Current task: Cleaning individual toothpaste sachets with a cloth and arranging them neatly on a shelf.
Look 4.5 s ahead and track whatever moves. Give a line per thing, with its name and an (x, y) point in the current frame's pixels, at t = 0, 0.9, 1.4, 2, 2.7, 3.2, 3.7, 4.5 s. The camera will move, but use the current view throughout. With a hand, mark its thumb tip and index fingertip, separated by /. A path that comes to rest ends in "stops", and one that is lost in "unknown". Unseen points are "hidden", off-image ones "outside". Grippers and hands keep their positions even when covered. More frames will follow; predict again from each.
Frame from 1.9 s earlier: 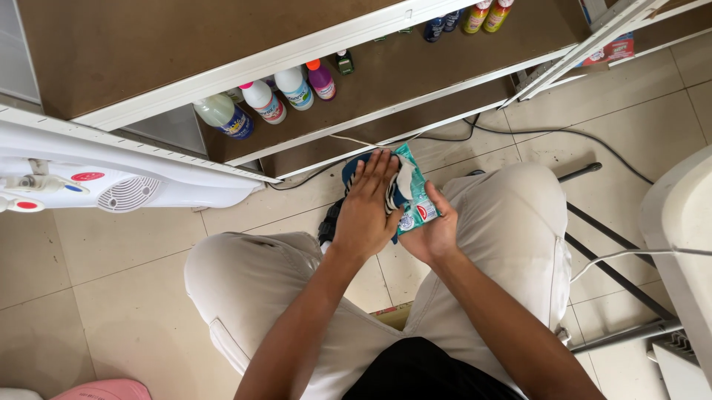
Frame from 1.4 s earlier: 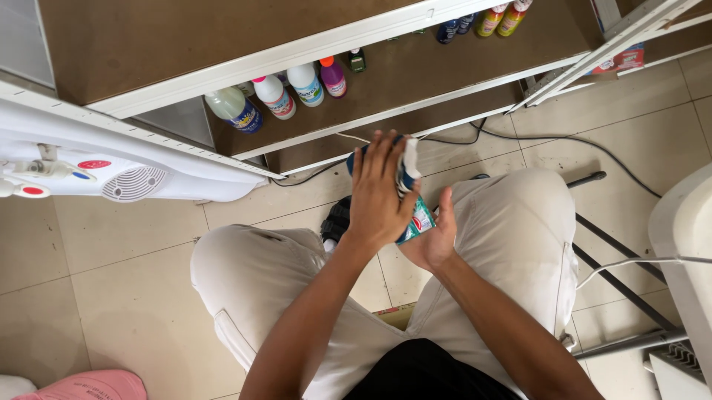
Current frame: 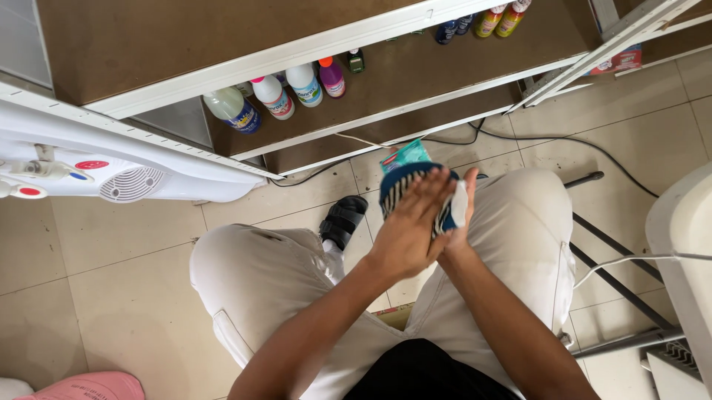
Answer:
teal Colgate toothpaste sachet: (412, 167) (415, 164) (430, 168) (429, 215) (415, 191) (409, 189) (406, 214) (410, 220)
blue and white striped cloth: (416, 194) (414, 203) (415, 210) (400, 186) (355, 168) (372, 187) (361, 188) (375, 211)
left hand: (455, 233)/(451, 179) (443, 231)/(444, 191) (438, 236)/(442, 200) (431, 188)/(427, 145) (347, 141)/(358, 153) (383, 163)/(376, 167) (359, 163)/(361, 173) (397, 197)/(389, 195)
right hand: (478, 178)/(429, 169) (483, 164)/(426, 170) (493, 172)/(433, 163) (452, 185)/(403, 171) (449, 197)/(408, 166) (423, 201)/(409, 161) (403, 205)/(402, 202) (401, 211)/(400, 211)

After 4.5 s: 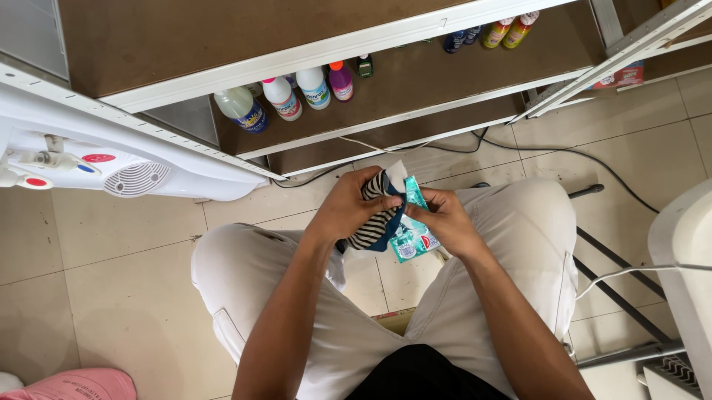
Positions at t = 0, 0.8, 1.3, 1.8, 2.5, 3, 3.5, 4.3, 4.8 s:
teal Colgate toothpaste sachet: (411, 222) (410, 227) (403, 214) (420, 191) (423, 188) (431, 187) (433, 188) (442, 177) (423, 194)
blue and white striped cloth: (378, 211) (390, 206) (376, 189) (394, 201) (399, 202) (405, 210) (405, 212) (414, 225) (394, 207)
left hand: (401, 199)/(392, 196) (388, 188)/(391, 182) (365, 156)/(371, 162) (400, 175)/(398, 174) (399, 179)/(401, 174) (420, 193)/(419, 187) (422, 195)/(419, 190) (424, 206)/(424, 200) (407, 187)/(398, 173)
right hand: (402, 213)/(401, 214) (395, 217)/(392, 211) (395, 203)/(389, 199) (405, 187)/(406, 188) (410, 187)/(409, 188) (424, 175)/(422, 184) (422, 173)/(424, 187) (443, 159)/(441, 175) (427, 173)/(427, 185)

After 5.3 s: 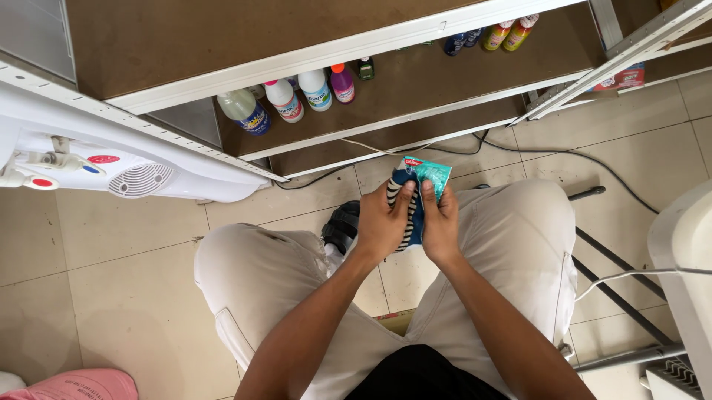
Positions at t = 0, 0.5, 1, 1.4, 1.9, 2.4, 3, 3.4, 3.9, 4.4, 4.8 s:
teal Colgate toothpaste sachet: (427, 186) (414, 192) (419, 199) (435, 178) (443, 177) (439, 179) (429, 180) (422, 183) (407, 205) (434, 175) (425, 190)
blue and white striped cloth: (405, 209) (392, 206) (393, 204) (404, 219) (412, 224) (404, 220) (405, 214) (400, 213) (381, 205) (382, 214) (391, 182)
left hand: (411, 188)/(411, 193) (394, 176)/(397, 197) (396, 173)/(400, 190) (428, 212)/(417, 194) (423, 209)/(424, 202) (401, 182)/(400, 209) (415, 192)/(414, 190) (415, 192)/(407, 189) (378, 167)/(380, 198) (393, 191)/(392, 180) (404, 191)/(395, 159)
right hand: (427, 176)/(421, 198) (410, 197)/(405, 176) (413, 197)/(405, 183) (439, 182)/(431, 175) (451, 177)/(448, 170) (451, 175)/(446, 172) (429, 188)/(429, 170) (422, 196)/(426, 171) (400, 206)/(396, 184) (433, 205)/(433, 179) (427, 211)/(416, 199)

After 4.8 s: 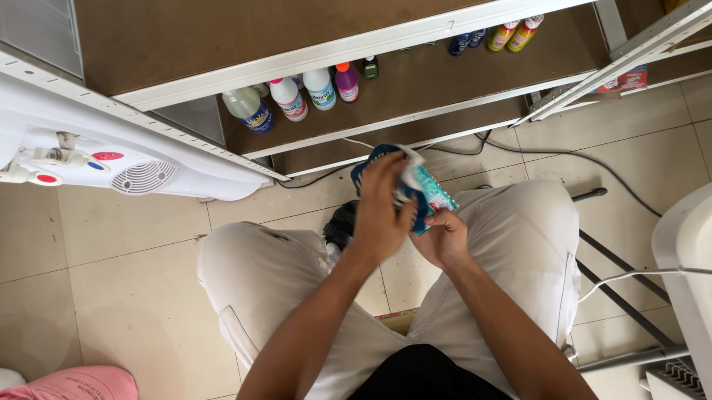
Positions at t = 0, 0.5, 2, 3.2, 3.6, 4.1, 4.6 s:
teal Colgate toothpaste sachet: (429, 192) (422, 155) (420, 159) (417, 219) (409, 215) (409, 180) (432, 188)
blue and white striped cloth: (395, 183) (410, 193) (416, 201) (398, 187) (387, 186) (384, 181) (432, 227)
left hand: (408, 193)/(400, 160) (441, 222)/(442, 173) (435, 233)/(455, 206) (420, 189)/(415, 157) (400, 164)/(385, 165) (402, 186)/(395, 168) (439, 251)/(463, 205)
right hand: (431, 213)/(420, 201) (458, 197)/(437, 194) (495, 182)/(433, 181) (443, 200)/(404, 201) (430, 217)/(412, 211) (436, 191)/(430, 178) (474, 173)/(429, 161)

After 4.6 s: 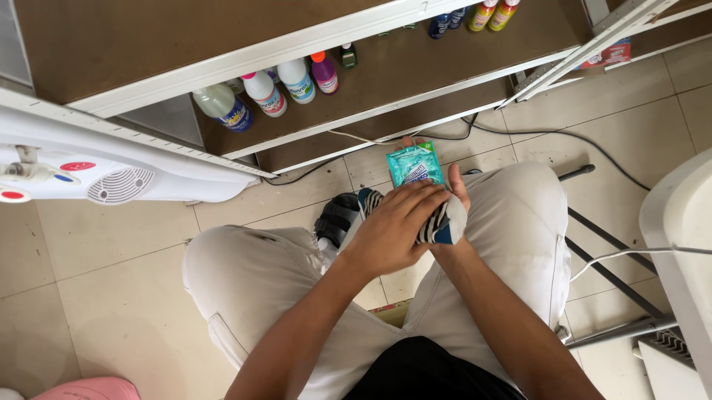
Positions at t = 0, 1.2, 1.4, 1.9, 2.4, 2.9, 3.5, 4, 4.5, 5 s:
teal Colgate toothpaste sachet: (417, 176) (432, 180) (433, 172) (428, 192) (434, 206) (425, 201) (432, 205) (419, 172) stops
blue and white striped cloth: (417, 216) (408, 197) (412, 196) (398, 186) (404, 188) (396, 176) (406, 182) (411, 198) (407, 192) (407, 198)
left hand: (427, 240)/(447, 191) (436, 217)/(425, 169) (438, 219)/(428, 170) (424, 211)/(418, 163) (430, 214)/(431, 167) (423, 209)/(422, 160) (426, 214)/(437, 179) (428, 230)/(437, 211) (425, 228)/(432, 208) (421, 234)/(434, 214)
right hand: (460, 157)/(413, 147) (471, 171)/(433, 170) (467, 164)/(426, 161) (465, 170)/(413, 165) (469, 163)/(409, 159) (466, 169)/(403, 165) (482, 155)/(404, 153) (481, 160)/(420, 172) (474, 163)/(403, 168) (480, 161)/(416, 173)

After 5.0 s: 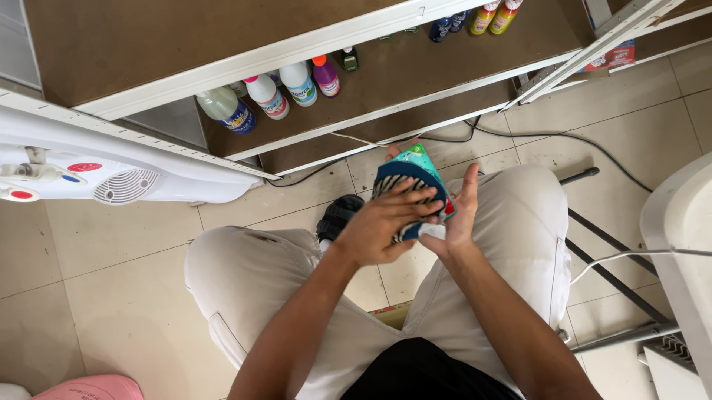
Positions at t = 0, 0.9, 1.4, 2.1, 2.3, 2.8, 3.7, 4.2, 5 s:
blue and white striped cloth: (408, 199) (405, 198) (399, 195) (404, 198) (399, 195) (414, 202) (418, 211) (412, 219) (399, 195)
left hand: (423, 235)/(436, 215) (419, 232)/(433, 212) (413, 227)/(424, 210) (416, 235)/(430, 214) (413, 230)/(426, 210) (430, 243)/(447, 211) (433, 238)/(431, 223) (423, 245)/(425, 224) (424, 216)/(418, 165)
right hand: (482, 162)/(418, 174) (488, 156)/(412, 161) (481, 162)/(421, 139) (489, 156)/(416, 148) (485, 158)/(422, 137) (488, 167)/(420, 164) (479, 164)/(411, 155) (473, 172)/(447, 168) (453, 189)/(443, 185)

